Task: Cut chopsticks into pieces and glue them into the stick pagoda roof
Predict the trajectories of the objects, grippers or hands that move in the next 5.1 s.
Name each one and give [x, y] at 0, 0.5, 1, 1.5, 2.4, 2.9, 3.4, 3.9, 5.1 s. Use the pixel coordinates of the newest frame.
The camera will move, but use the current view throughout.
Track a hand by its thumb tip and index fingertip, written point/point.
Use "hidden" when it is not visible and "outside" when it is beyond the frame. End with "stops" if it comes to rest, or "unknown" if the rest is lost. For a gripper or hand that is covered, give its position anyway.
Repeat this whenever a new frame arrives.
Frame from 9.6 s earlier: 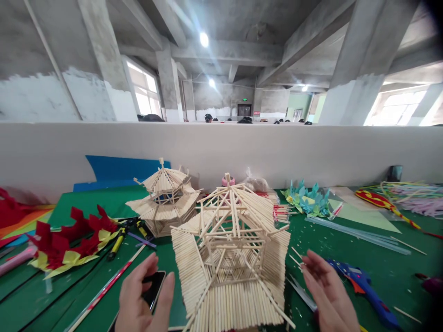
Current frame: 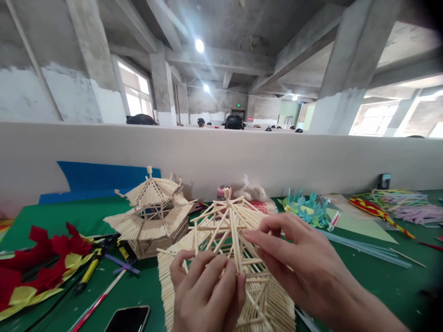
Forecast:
left hand: [237, 271]/[241, 271] [235, 272]/[240, 273] [235, 272]/[237, 281] [235, 272]/[238, 275] [238, 275]/[239, 269] [219, 212]/[219, 198] [237, 200]/[236, 211] stops
right hand: [266, 252]/[244, 237] [233, 256]/[247, 260] [231, 258]/[248, 262] [232, 257]/[249, 259] [249, 284]/[252, 269] [244, 275]/[250, 268] [248, 276]/[248, 271] [247, 274]/[248, 271] [246, 269]/[251, 269]

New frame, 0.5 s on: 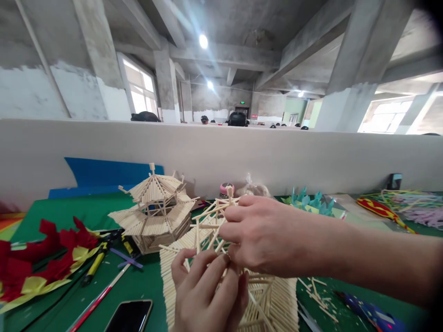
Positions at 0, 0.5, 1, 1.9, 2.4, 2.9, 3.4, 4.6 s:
left hand: [236, 272]/[241, 273] [236, 272]/[238, 281] [236, 271]/[239, 275] [239, 275]/[240, 269] [220, 210]/[221, 195] [239, 198]/[237, 209] stops
right hand: [234, 256]/[249, 260] [232, 258]/[250, 262] [233, 257]/[250, 260] [250, 285]/[254, 269] [245, 276]/[251, 268] [249, 276]/[250, 271] [248, 274]/[250, 271] [247, 270]/[253, 269]

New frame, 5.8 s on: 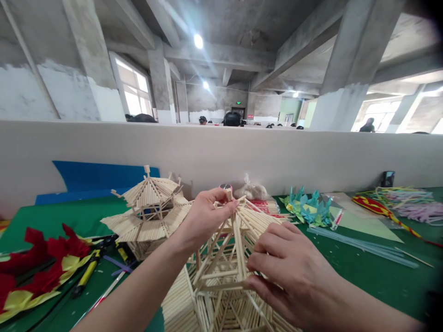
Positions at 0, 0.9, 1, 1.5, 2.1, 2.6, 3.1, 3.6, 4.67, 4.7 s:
right hand: [249, 279]/[255, 278] [245, 277]/[253, 277] [246, 278]/[253, 276] [246, 277]/[256, 277] [246, 279]/[252, 273] [248, 284]/[252, 273] [246, 278]/[254, 277] [248, 278]/[256, 279] [242, 286]/[253, 279] [242, 284]/[253, 280]

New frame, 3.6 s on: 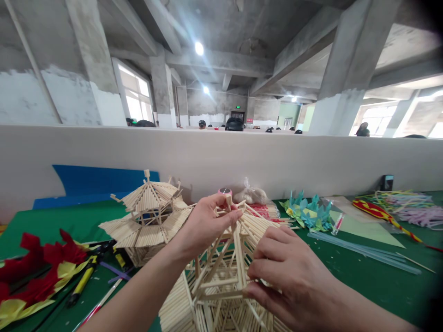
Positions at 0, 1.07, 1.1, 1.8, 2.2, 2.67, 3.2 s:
right hand: [248, 286]/[256, 287] [242, 294]/[253, 286] [242, 292]/[253, 287] [242, 285]/[254, 289] [242, 306]/[257, 289] [242, 296]/[255, 287] [243, 302]/[256, 283]

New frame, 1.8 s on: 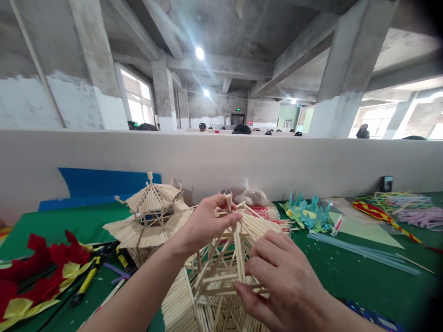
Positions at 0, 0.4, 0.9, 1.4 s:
left hand: [243, 214]/[239, 214] [240, 204]/[236, 218] [242, 213]/[239, 215] [243, 214]/[240, 216]
right hand: [242, 280]/[253, 284] [242, 299]/[255, 284] [242, 291]/[254, 282] [243, 296]/[255, 279]

